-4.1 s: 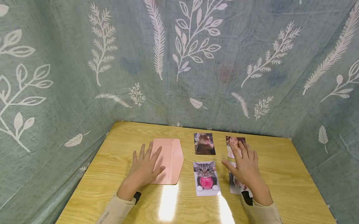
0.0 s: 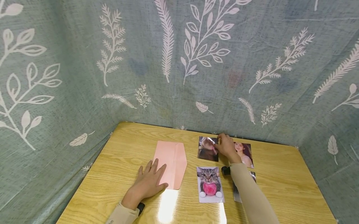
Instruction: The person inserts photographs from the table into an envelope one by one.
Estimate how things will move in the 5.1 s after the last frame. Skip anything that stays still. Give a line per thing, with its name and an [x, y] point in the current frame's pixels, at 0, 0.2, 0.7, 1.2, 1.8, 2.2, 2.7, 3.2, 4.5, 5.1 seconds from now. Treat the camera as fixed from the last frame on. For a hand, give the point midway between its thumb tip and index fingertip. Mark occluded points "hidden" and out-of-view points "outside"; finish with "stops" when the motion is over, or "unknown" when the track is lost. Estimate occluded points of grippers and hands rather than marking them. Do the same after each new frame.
dark photo of a brown animal: [208, 149] [208, 148] [210, 145] [211, 144] [205, 148] [197, 154] [190, 159] [185, 161] [181, 163] [178, 164]
right hand: [213, 141] [214, 140] [218, 136] [220, 135] [214, 139] [205, 144] [197, 149] [192, 151] [184, 152] [180, 153]

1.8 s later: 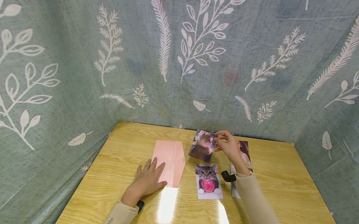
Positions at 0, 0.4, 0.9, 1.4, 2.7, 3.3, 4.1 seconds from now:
dark photo of a brown animal: [203, 146] [195, 152] [188, 157] [183, 159] [179, 161] [177, 162] [175, 163]
right hand: [212, 137] [203, 142] [195, 147] [190, 149] [183, 150] [178, 151] [173, 152]

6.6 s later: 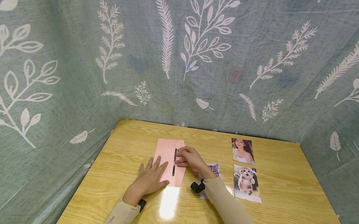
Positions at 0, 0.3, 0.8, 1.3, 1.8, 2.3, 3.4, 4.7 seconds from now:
photo of a woman: [243, 151] [243, 151] [243, 151] [243, 151] [243, 151] [243, 151] [243, 151] [239, 143]
right hand: [174, 151] [174, 152] [183, 150] [202, 141] [228, 137] [244, 138] [248, 144] [252, 136]

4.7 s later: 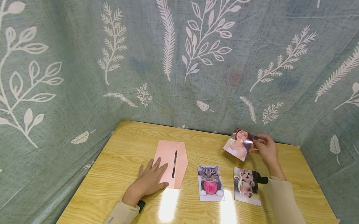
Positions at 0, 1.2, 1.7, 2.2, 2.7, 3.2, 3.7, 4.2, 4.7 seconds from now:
photo of a woman: [240, 144] [205, 151] [196, 154] [189, 156] [187, 160] [185, 162] [184, 162] [182, 163] [181, 163]
right hand: [253, 138] [214, 142] [204, 143] [197, 146] [194, 148] [191, 150] [189, 151] [186, 151] [182, 151]

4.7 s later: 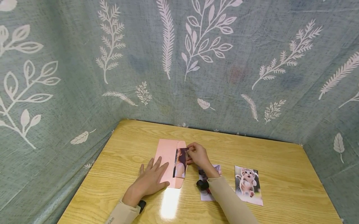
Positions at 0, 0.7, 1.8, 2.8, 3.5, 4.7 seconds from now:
right hand: [183, 150] [179, 151] [177, 151] [179, 156] [178, 156] [174, 156]

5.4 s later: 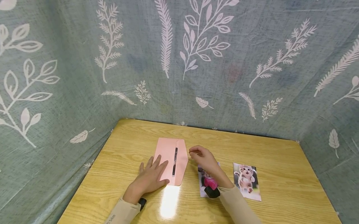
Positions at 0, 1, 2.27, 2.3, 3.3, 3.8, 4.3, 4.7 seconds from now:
photo of a tabby cat with a pink heart: [210, 180] [210, 180] [211, 179] [211, 179] [212, 170] [209, 167] [205, 164] [200, 160]
right hand: [185, 152] [212, 163] [215, 168] [215, 168] [220, 158] [218, 156] [214, 153] [209, 149]

